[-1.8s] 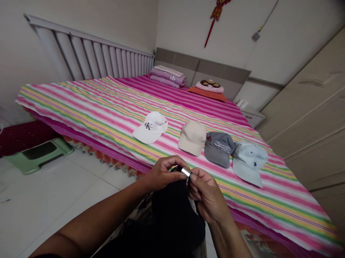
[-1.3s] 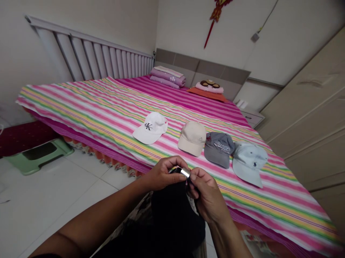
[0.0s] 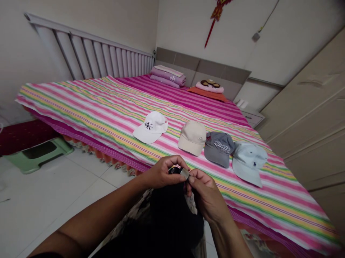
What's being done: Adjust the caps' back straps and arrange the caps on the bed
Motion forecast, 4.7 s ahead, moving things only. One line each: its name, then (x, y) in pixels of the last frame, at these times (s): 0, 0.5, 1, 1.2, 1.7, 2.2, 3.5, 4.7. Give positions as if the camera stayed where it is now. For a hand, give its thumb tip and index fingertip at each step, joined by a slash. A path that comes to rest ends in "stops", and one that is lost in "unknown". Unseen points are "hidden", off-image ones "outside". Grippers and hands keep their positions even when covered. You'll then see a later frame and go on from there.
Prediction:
left hand: (185, 178)/(185, 171) (186, 178)/(186, 170) (181, 165)/(183, 170) (185, 170)/(184, 175) (187, 168)/(187, 171) (180, 173)/(178, 176) (182, 182)/(175, 180) (182, 175)/(180, 178)
right hand: (189, 176)/(190, 182) (189, 174)/(191, 180) (186, 177)/(187, 172) (185, 179)/(184, 172) (183, 180)/(182, 175) (196, 188)/(198, 193) (185, 188)/(183, 184) (191, 180)/(193, 191)

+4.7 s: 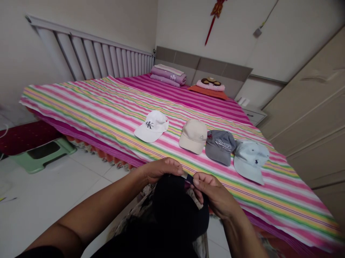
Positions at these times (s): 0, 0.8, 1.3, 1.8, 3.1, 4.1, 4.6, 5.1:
dark navy baseball cap: (180, 209) (183, 211) (182, 213) (182, 215) (187, 215) (187, 219) stops
left hand: (183, 173)/(181, 175) (187, 178)/(185, 180) (186, 177)/(180, 175) (185, 177)/(179, 174) (191, 173)/(188, 179) (189, 178)/(182, 177) (193, 172)/(186, 177) (192, 176)/(184, 174)
right hand: (192, 178)/(194, 188) (189, 183)/(189, 172) (189, 182)/(186, 179) (188, 184)/(184, 180) (195, 183)/(192, 176) (193, 185)/(190, 184) (194, 184)/(190, 182) (203, 182)/(208, 196)

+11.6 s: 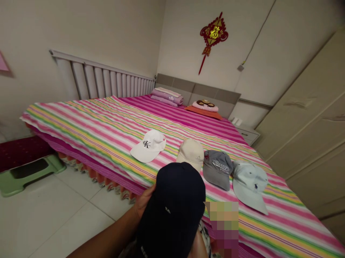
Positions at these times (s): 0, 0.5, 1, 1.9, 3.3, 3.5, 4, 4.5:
dark navy baseball cap: (174, 209) (166, 203) (164, 198) (169, 162) (167, 144) stops
white CK baseball cap: (149, 145) (149, 145) (149, 145) (125, 132) (123, 156) (129, 160) (138, 166) (170, 195)
left hand: (161, 185)/(172, 191) (156, 182)/(168, 187) (152, 178)/(162, 178) (117, 153)/(116, 146) (111, 182)/(110, 173) (116, 186)/(115, 175) (122, 190)/(126, 179) (145, 218)/(156, 208)
right hand: (194, 214)/(180, 210) (179, 225)/(177, 204) (181, 217)/(176, 200) (178, 172)/(179, 162) (170, 152)/(169, 152) (169, 153)/(167, 153) (172, 158)/(171, 159) (192, 190)/(187, 178)

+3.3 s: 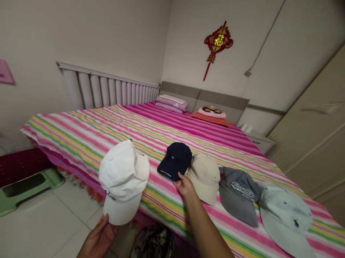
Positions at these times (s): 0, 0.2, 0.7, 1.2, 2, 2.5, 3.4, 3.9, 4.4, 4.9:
white CK baseball cap: (123, 181) (130, 185) (142, 196) outside outside hidden hidden hidden hidden hidden
left hand: (108, 213)/(108, 199) (113, 218)/(114, 202) (121, 227)/(127, 208) outside outside outside outside outside outside outside
right hand: (178, 170)/(177, 170) (178, 171)/(175, 171) (181, 179)/(180, 179) (219, 246)/(206, 217) outside outside outside outside outside outside

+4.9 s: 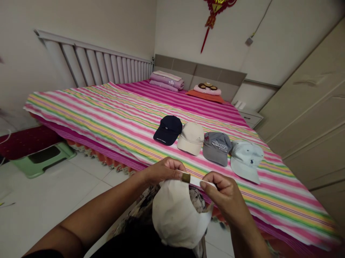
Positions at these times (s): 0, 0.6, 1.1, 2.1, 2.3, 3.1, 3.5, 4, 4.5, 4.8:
left hand: (186, 175)/(184, 176) (189, 178)/(185, 179) (189, 179)/(186, 174) (189, 187)/(190, 177) (188, 186)/(190, 177) (187, 185)/(187, 176) (187, 183)/(186, 176) (183, 176)/(180, 179) (181, 177)/(175, 181) (178, 175)/(172, 179)
right hand: (201, 182)/(204, 190) (199, 182)/(199, 190) (198, 181)/(199, 189) (197, 179)/(198, 187) (197, 179)/(198, 187) (193, 179)/(193, 185) (193, 181)/(194, 188) (192, 180)/(192, 183) (185, 187)/(184, 182) (185, 188)/(184, 183)

